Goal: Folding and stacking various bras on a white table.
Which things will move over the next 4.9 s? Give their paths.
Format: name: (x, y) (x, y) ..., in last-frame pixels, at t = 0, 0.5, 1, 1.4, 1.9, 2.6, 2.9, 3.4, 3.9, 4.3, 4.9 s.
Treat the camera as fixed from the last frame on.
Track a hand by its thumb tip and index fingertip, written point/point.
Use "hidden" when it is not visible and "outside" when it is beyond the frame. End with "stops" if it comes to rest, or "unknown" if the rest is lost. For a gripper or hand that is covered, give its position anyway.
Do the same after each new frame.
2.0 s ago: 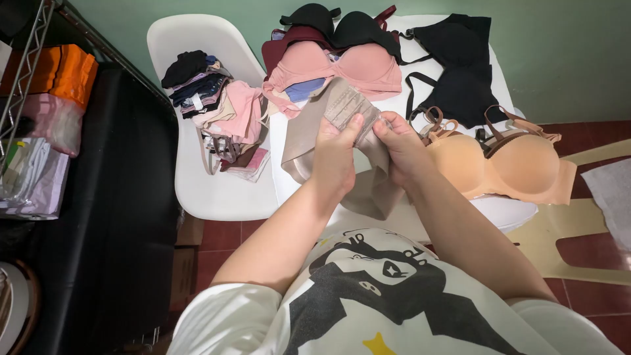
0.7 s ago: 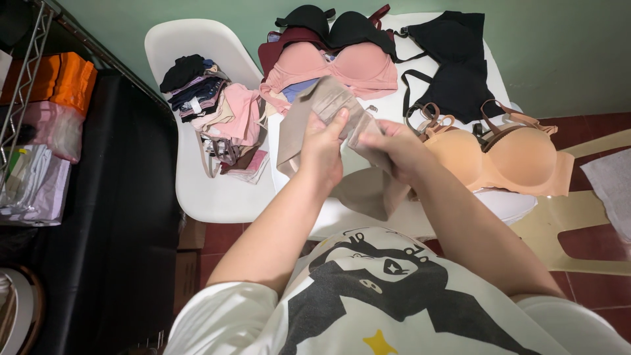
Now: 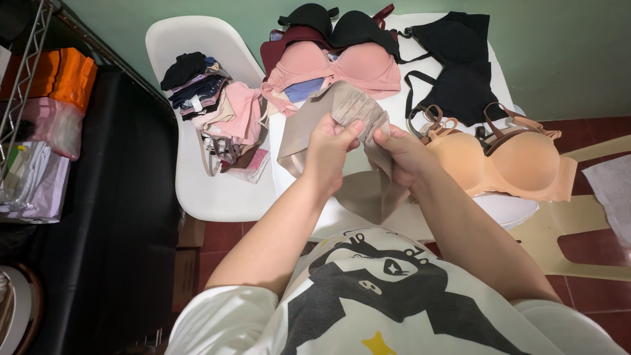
taupe satin bra: (345, 141) (345, 140) (346, 139) (346, 139) (345, 139) (348, 152) (348, 153) (353, 117) (346, 148) (341, 150) (339, 152)
left hand: (360, 121)/(359, 112) (352, 118)/(349, 112) (356, 117)/(355, 107) (355, 116)/(354, 105) (349, 113)/(347, 103) (335, 100)/(343, 87) (360, 109)/(355, 107) (289, 103)/(289, 102) (278, 96)/(284, 100) (275, 143)/(270, 140) (337, 122)/(324, 103)
right hand: (379, 130)/(367, 126) (373, 133)/(365, 133) (368, 134)/(361, 132) (372, 136)/(366, 131) (366, 135)/(360, 134) (384, 109)/(386, 100) (364, 114)/(363, 114) (422, 67)/(431, 61) (404, 79)/(399, 69) (386, 145)/(410, 122) (392, 116)/(389, 107)

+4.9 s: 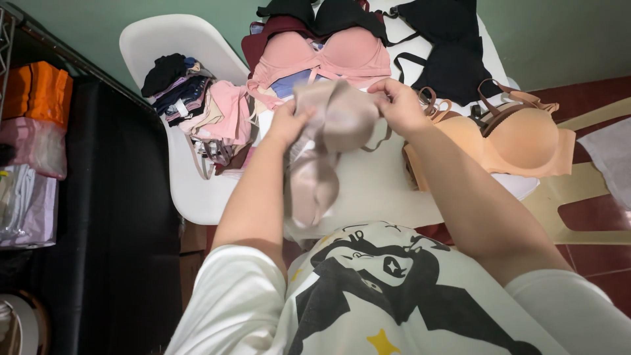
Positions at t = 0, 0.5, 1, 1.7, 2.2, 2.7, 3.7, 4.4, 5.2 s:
taupe satin bra: (325, 143) (293, 144) (323, 147) (326, 150) (328, 148) (324, 149) (315, 144) (319, 153) (317, 148)
left hand: (320, 113)/(304, 94) (247, 87)/(250, 83) (352, 104)/(349, 101) (352, 119)/(353, 120) (344, 112)/(349, 107) (340, 115)/(346, 114) (327, 107)/(324, 84) (345, 118)/(338, 90) (339, 111)/(338, 83)
right hand: (375, 100)/(371, 91) (454, 84)/(449, 76) (365, 104)/(361, 97) (362, 101)/(360, 94) (373, 96)/(369, 90) (405, 83)/(402, 76) (368, 109)/(365, 106) (359, 106)/(356, 102) (360, 106)/(357, 103)

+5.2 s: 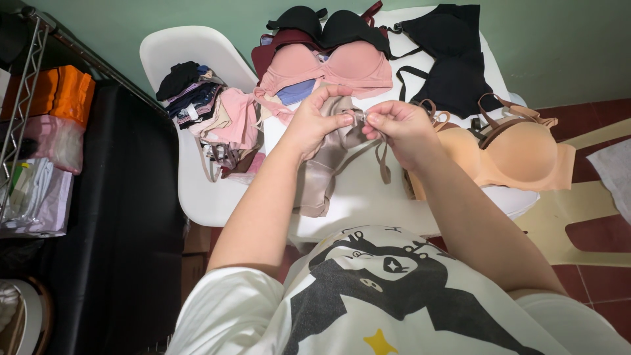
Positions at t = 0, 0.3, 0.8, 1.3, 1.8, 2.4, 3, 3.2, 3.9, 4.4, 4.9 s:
taupe satin bra: (327, 156) (329, 156) (326, 158) (334, 149) (335, 119) (333, 118) (314, 129) (315, 128) (337, 130) stops
left hand: (351, 120)/(351, 94) (355, 121)/(356, 94) (354, 121)/(351, 93) (331, 125)/(332, 120) (342, 96)/(346, 88) (316, 83)/(327, 72) (258, 102)/(264, 98) (256, 109)/(262, 106) (355, 137)/(349, 108) (332, 134)/(332, 112) (333, 120)/(332, 101)
right hand: (372, 116)/(369, 114) (371, 116)/(367, 113) (366, 125)/(364, 124) (385, 103)/(390, 95) (357, 101)/(353, 107) (350, 164)/(352, 153) (424, 123)/(429, 129) (444, 107)/(455, 115) (352, 141)/(358, 137) (386, 104)/(386, 104) (369, 108)/(364, 108)

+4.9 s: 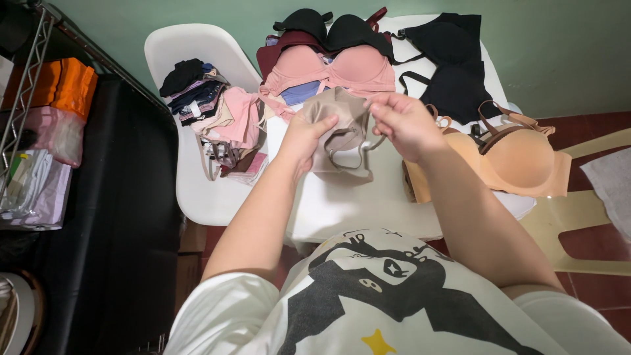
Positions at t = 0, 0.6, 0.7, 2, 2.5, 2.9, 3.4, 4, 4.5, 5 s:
taupe satin bra: (340, 130) (338, 117) (337, 117) (349, 142) (332, 168) (356, 100) (370, 136) (373, 145) (493, 190) (482, 200)
left hand: (337, 118)/(337, 99) (348, 117)/(346, 101) (348, 118)/(345, 102) (359, 181)/(361, 180) (282, 150)/(279, 132) (281, 125)/(283, 119) (298, 130)/(284, 134) (314, 146)/(305, 144) (403, 186)/(412, 162) (425, 174)/(423, 177)
right hand: (374, 107)/(368, 107) (365, 114)/(364, 115) (364, 114)/(363, 116) (362, 150)/(336, 133) (407, 151)/(407, 149) (454, 144)/(449, 131) (438, 185)/(440, 181) (429, 167)/(429, 169) (574, 203)/(593, 189) (568, 197)/(567, 200)

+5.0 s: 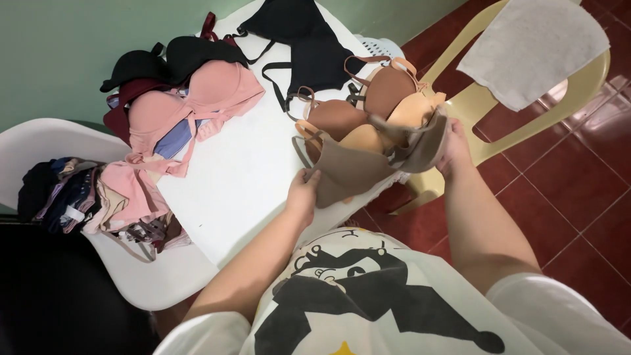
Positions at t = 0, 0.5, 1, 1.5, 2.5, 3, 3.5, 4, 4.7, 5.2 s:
taupe satin bra: (380, 161) (382, 140) (361, 120) (348, 87) (366, 127) (365, 115) (365, 86) (359, 89) (361, 110) (364, 102)
left hand: (318, 171)/(320, 172) (329, 176)/(326, 173) (325, 164)/(329, 162) (292, 117)/(287, 114) (292, 155)/(272, 156) (318, 162)/(313, 152) (285, 92)/(283, 62) (283, 107)/(282, 95) (306, 137)/(300, 132) (305, 112)/(305, 114)
right hand: (441, 117)/(443, 119) (445, 84)/(453, 88) (425, 74)/(434, 74) (424, 74)/(433, 73) (434, 105)/(425, 97) (440, 94)/(433, 87) (450, 75)/(434, 66) (438, 74)/(434, 65) (367, 96)/(375, 66) (405, 84)/(427, 69)

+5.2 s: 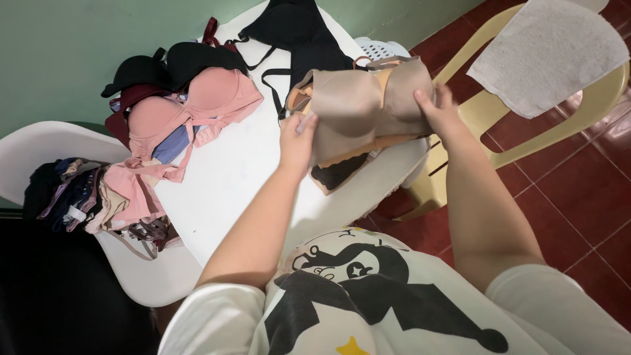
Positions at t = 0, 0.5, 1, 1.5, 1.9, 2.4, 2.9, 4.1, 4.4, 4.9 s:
taupe satin bra: (374, 108) (366, 109) (367, 112) (362, 113) (371, 112) (372, 110) (365, 106) (371, 110) stops
black molded-cup bra: (170, 66) (170, 66) (170, 66) (170, 66) (170, 66) (170, 66) (170, 66) (178, 74) (163, 65) (195, 123)
left hand: (314, 117)/(314, 119) (302, 128)/(306, 133) (311, 118)/(314, 126) (298, 125)/(287, 119) (349, 176)/(365, 126) (364, 172)/(358, 117) (355, 159)/(335, 116) (204, 142)/(189, 122) (201, 135)/(186, 121) (166, 146)/(174, 137)
right hand: (415, 92)/(438, 77) (427, 90)/(428, 82) (390, 101)/(405, 69) (385, 111)/(395, 72) (404, 150)/(381, 92) (400, 150)/(382, 94) (364, 133)/(349, 107) (215, 69)/(218, 63) (222, 61)/(214, 53) (281, 156)/(269, 155)

